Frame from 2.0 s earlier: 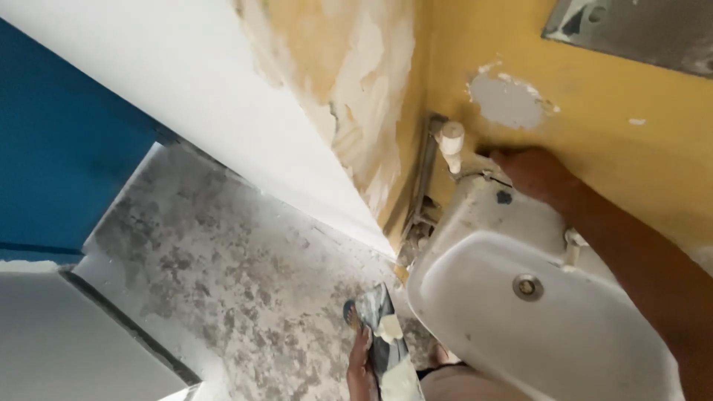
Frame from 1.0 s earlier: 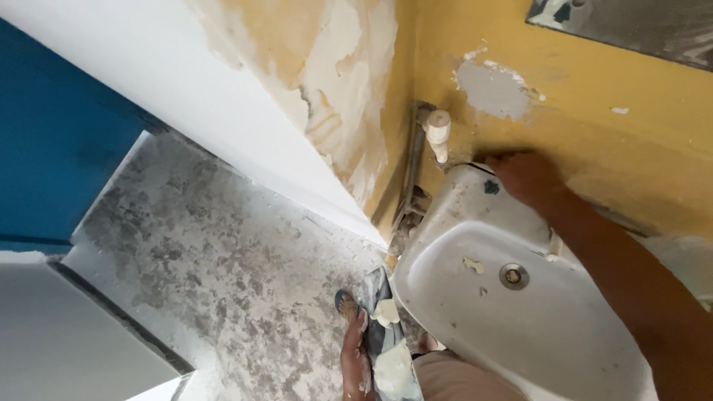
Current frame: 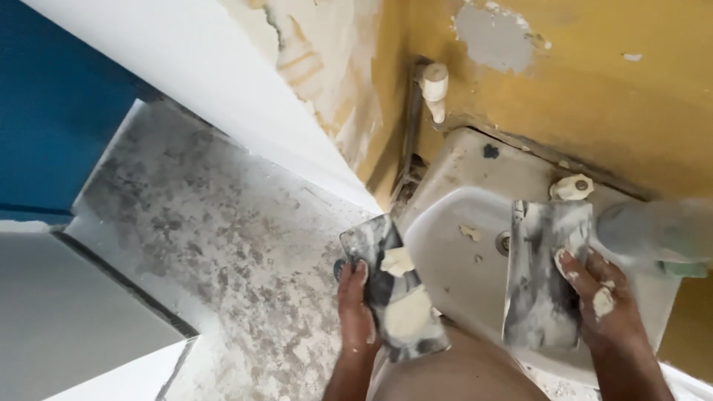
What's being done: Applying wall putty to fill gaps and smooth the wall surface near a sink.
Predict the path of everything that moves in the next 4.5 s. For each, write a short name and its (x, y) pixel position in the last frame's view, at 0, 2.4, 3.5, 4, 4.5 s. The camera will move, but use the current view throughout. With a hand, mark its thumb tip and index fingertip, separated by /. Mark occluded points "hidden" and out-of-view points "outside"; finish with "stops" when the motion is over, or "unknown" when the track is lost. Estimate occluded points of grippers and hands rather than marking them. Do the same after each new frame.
metal putty blade loaded with putty: (396, 290) (388, 325) (293, 353) (365, 273) (380, 299)
metal putty spreading blade: (547, 274) (488, 288) (423, 228) (446, 283) (498, 218)
left hand: (358, 270)/(362, 258) (357, 283)/(370, 289) (253, 340)/(266, 325) (349, 298)/(325, 290) (367, 293)/(370, 287)
right hand: (560, 257)/(558, 252) (528, 346)/(525, 336) (427, 226)/(442, 226) (463, 274)/(473, 279) (533, 228)/(536, 209)

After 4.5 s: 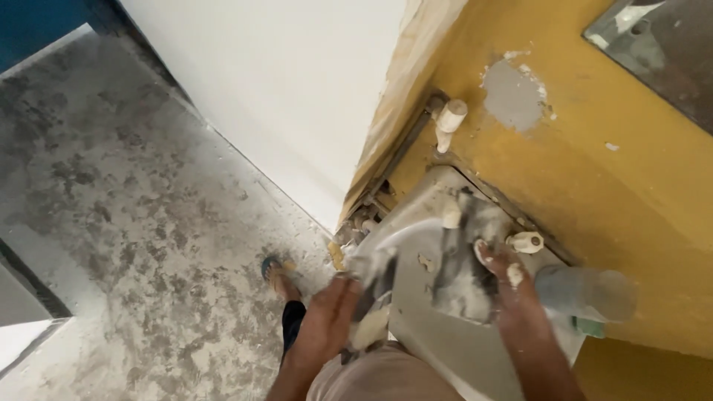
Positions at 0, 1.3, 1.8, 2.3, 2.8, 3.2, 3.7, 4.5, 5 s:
metal putty blade loaded with putty: (369, 303) (350, 303) (349, 309) (393, 317) (392, 276) (395, 270) (401, 304) (344, 304) (349, 303)
metal putty spreading blade: (472, 258) (563, 130) (579, 186) (446, 297) (479, 289) (484, 272) (512, 244) (492, 100) (498, 92)
left hand: (360, 294)/(359, 289) (323, 287)/(325, 290) (313, 293)/(320, 297) (369, 268)/(389, 266) (374, 300)/(364, 285) (387, 300)/(384, 293) (384, 311)/(386, 302) (324, 301)/(326, 302) (330, 295)/(333, 298)
right hand: (501, 275)/(506, 260) (521, 144)/(511, 119) (540, 202)/(532, 178) (462, 318)/(434, 287) (494, 279)/(492, 268) (484, 281)/(486, 263) (509, 268)/(507, 259) (487, 129)/(479, 102) (491, 120)/(480, 93)

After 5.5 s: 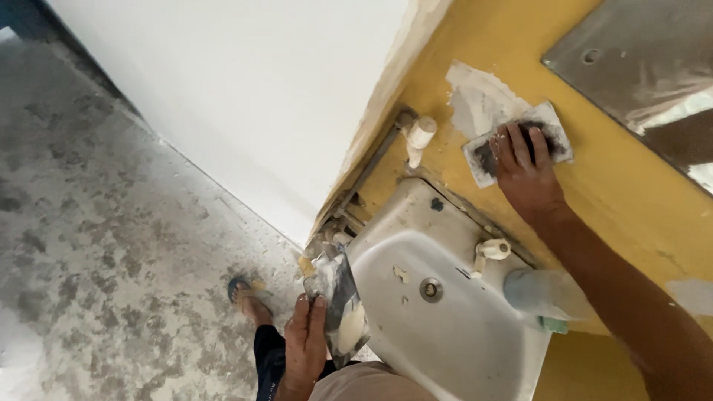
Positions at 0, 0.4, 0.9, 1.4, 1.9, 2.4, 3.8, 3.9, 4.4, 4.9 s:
metal putty blade loaded with putty: (339, 306) (340, 307) (396, 309) (376, 255) (379, 294) (340, 310) (330, 312) (330, 315) (337, 315) (341, 313)
metal putty spreading blade: (517, 144) (546, 174) (454, 341) (465, 288) (484, 232) (483, 123) (488, 150) (480, 130) (474, 102) (487, 129)
left hand: (321, 301)/(324, 303) (320, 318)/(320, 301) (377, 274)/(397, 275) (365, 282)/(371, 283) (364, 294)/(365, 295) (317, 320)/(316, 303) (311, 314)/(312, 302) (309, 320)/(304, 306) (319, 319)/(311, 305) (316, 303)/(319, 299)
right hand: (504, 166)/(499, 140) (533, 196)/(529, 168) (462, 362)/(433, 312) (471, 292)/(464, 289) (487, 252)/(494, 244) (455, 154)/(445, 126) (460, 177)/(452, 151) (452, 157)/(447, 130) (446, 129)/(438, 106) (465, 157)/(456, 133)

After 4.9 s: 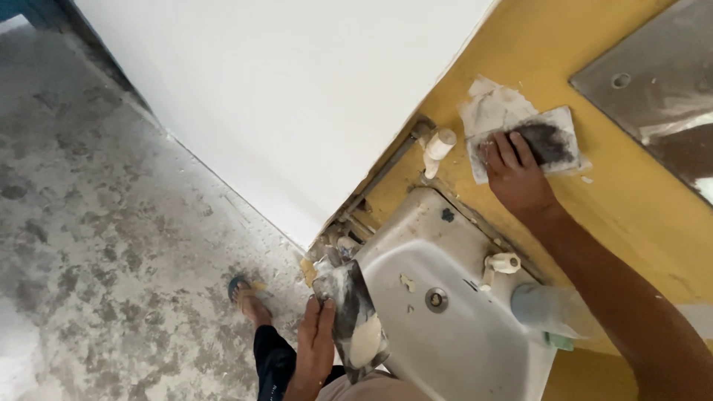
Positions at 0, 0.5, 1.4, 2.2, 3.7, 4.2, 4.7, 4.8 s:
metal putty blade loaded with putty: (354, 319) (351, 317) (351, 317) (401, 305) (416, 289) (387, 258) (431, 289) (391, 287)
metal putty spreading blade: (522, 145) (508, 136) (527, 166) (443, 295) (454, 352) (463, 308) (476, 303) (481, 289)
left hand: (329, 307)/(332, 302) (330, 322)/(326, 307) (329, 302)/(335, 303) (374, 270)/(392, 269) (397, 274)/(409, 269) (384, 295)/(379, 275) (402, 308)/(422, 285) (382, 307)/(384, 289)
right hand: (496, 171)/(489, 146) (478, 157)/(475, 134) (511, 195)/(497, 175) (489, 295)/(455, 260) outside/(447, 378) (498, 326)/(493, 289) (504, 287)/(493, 279) (506, 277)/(497, 266)

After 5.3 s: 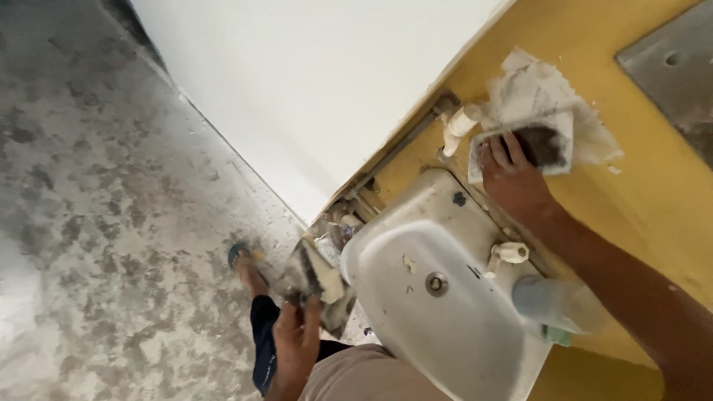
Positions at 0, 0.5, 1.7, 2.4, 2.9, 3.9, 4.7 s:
metal putty blade loaded with putty: (315, 287) (322, 280) (323, 278) (324, 279) (329, 279) (318, 279) (327, 280)
metal putty spreading blade: (521, 146) (525, 137) (521, 83) (532, 71) (538, 146) (509, 163) (499, 144)
left hand: (315, 302)/(314, 310) (320, 294)/(316, 303) (321, 292)/(318, 293) (321, 293)/(320, 283) (326, 291)/(322, 293) (315, 292)/(310, 300) (324, 290)/(324, 283)
right hand: (496, 176)/(487, 149) (505, 167)/(494, 149) (504, 121)/(491, 104) (512, 109)/(499, 89) (515, 175)/(503, 154) (489, 189)/(484, 169) (481, 172)/(473, 148)

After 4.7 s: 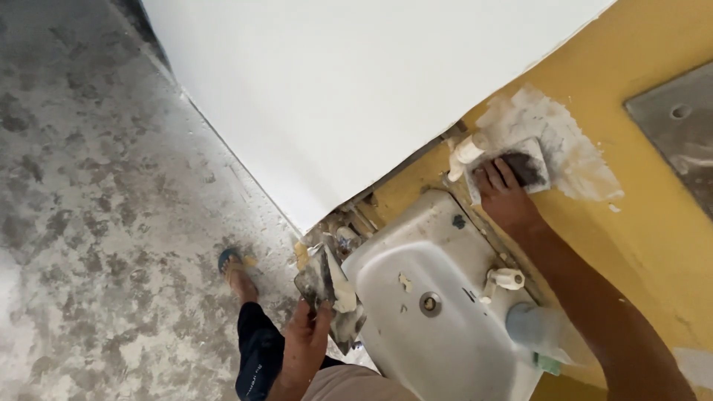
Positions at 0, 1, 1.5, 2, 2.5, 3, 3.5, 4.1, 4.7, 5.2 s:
metal putty blade loaded with putty: (331, 299) (332, 298) (363, 298) (383, 333) (332, 330) (326, 334) (409, 349) (516, 352) (370, 319) (367, 313)
metal putty spreading blade: (508, 170) (533, 194) (468, 294) (485, 368) (622, 294) (570, 276) (532, 355) (490, 391) (618, 297) (572, 281)
left hand: (328, 309)/(328, 302) (327, 310)/(327, 309) (351, 269)/(346, 262) (382, 297)/(388, 285) (325, 305)/(331, 300) (316, 310)/(323, 303) (405, 307)/(405, 295) (489, 375)/(509, 356) (362, 326)/(359, 324) (357, 321)/(355, 302)
right hand: (489, 197)/(482, 173) (517, 219)/(509, 197) (486, 307)/(470, 276) (490, 390)/(485, 376) (618, 299)/(612, 303) (564, 286)/(571, 286) (546, 353)/(535, 344) (524, 382)/(504, 370) (588, 302)/(621, 266) (550, 281)/(564, 254)

